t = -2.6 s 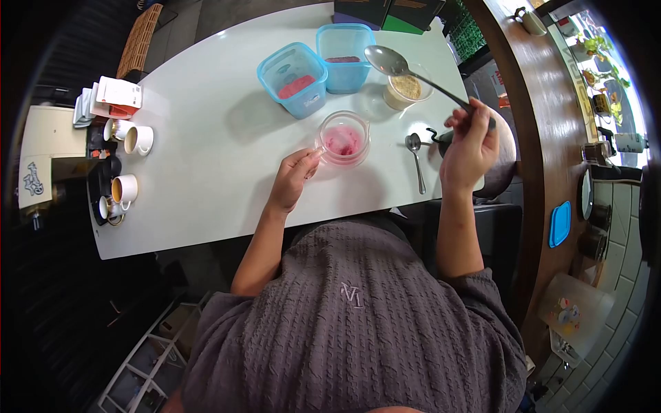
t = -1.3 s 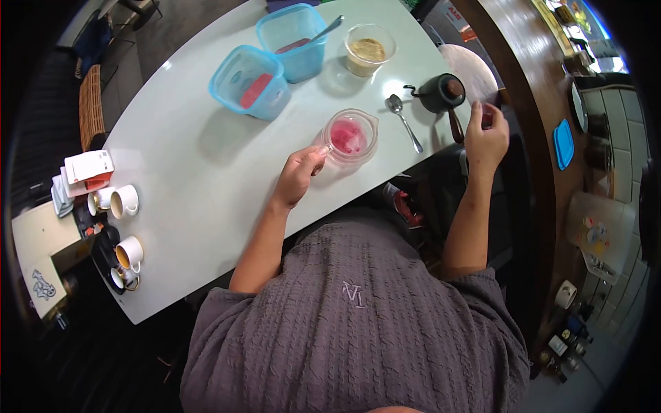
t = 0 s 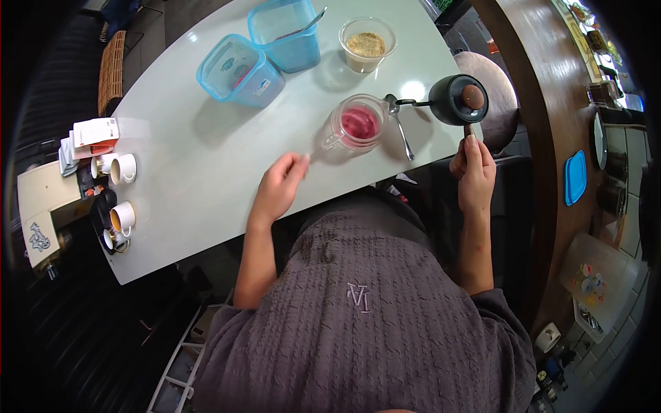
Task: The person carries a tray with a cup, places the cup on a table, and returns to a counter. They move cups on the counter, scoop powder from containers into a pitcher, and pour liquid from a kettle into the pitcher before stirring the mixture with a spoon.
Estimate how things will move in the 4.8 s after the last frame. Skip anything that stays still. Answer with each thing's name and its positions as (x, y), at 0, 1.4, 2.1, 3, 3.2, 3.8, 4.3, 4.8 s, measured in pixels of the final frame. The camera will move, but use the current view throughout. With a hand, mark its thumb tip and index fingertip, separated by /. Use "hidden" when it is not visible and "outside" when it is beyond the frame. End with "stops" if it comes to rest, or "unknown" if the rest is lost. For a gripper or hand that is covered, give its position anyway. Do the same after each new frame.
black gooseneck kettle: (458, 100) (427, 121) (432, 118) (444, 108) (444, 105) (442, 102) (439, 102) (441, 108)
left hand: (305, 159)/(305, 167) outside (327, 351)/(326, 334) (334, 141)/(329, 136) (335, 140)/(329, 142) (333, 141)/(330, 147) (334, 142)/(330, 148) (335, 140)/(340, 143)
right hand: (472, 136)/(460, 148) (459, 141)/(448, 152) (460, 138)/(449, 150) (461, 137)/(450, 146) (463, 138)/(451, 148) (462, 136)/(451, 147) (459, 138)/(447, 146) (457, 143)/(447, 149)

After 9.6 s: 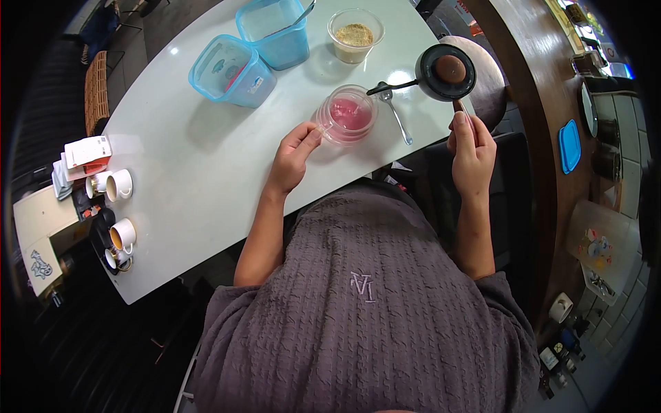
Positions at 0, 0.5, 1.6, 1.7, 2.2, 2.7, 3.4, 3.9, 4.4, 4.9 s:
clear glass pitcher: (347, 115) (364, 109) (357, 112) (357, 109) (360, 114) (361, 122) (362, 117) (362, 111) stops
left hand: (317, 129)/(322, 139) (333, 128)/(336, 138) (328, 132)/(334, 142) (329, 130)/(337, 141) (334, 130)/(338, 137) (329, 136)/(332, 146) (332, 129)/(335, 142) (332, 126)/(334, 139) (333, 123)/(336, 136) (335, 123)/(340, 136)
right hand: (459, 113)/(449, 118) (460, 113)/(449, 126) (460, 113)/(450, 119) (460, 114)/(450, 120) (466, 117)/(456, 130) (467, 120)/(456, 134) (465, 122)/(455, 136) unknown

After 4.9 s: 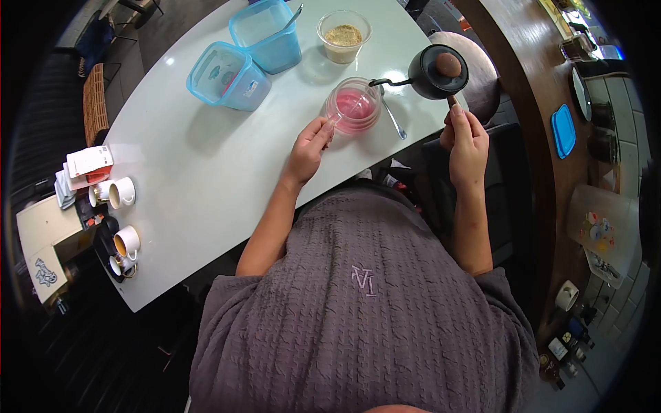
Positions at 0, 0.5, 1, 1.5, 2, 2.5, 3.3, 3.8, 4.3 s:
clear glass pitcher: (353, 106) (352, 106) (351, 104) (349, 106) (346, 107) (344, 108) (341, 107) (334, 103) (329, 106)
small metal spoon: (389, 109) (389, 109) (389, 109) (389, 109) (397, 110) (406, 97) (353, 91) (357, 104) (353, 101)
left hand: (329, 121)/(334, 134) (327, 124)/(332, 134) (323, 123)/(326, 135) (322, 123)/(323, 135) (322, 122)/(325, 133) (321, 123)/(326, 131) (321, 121)/(328, 131) (321, 126)/(324, 130) (321, 130)/(319, 134)
right hand: (458, 104)/(447, 119) (455, 102)/(446, 114) (451, 98)/(439, 110) (420, 125)/(424, 127) (407, 127)/(414, 132) (435, 97)/(430, 90) (357, 90)/(354, 82) (361, 98)/(360, 92) (359, 97)/(356, 89)

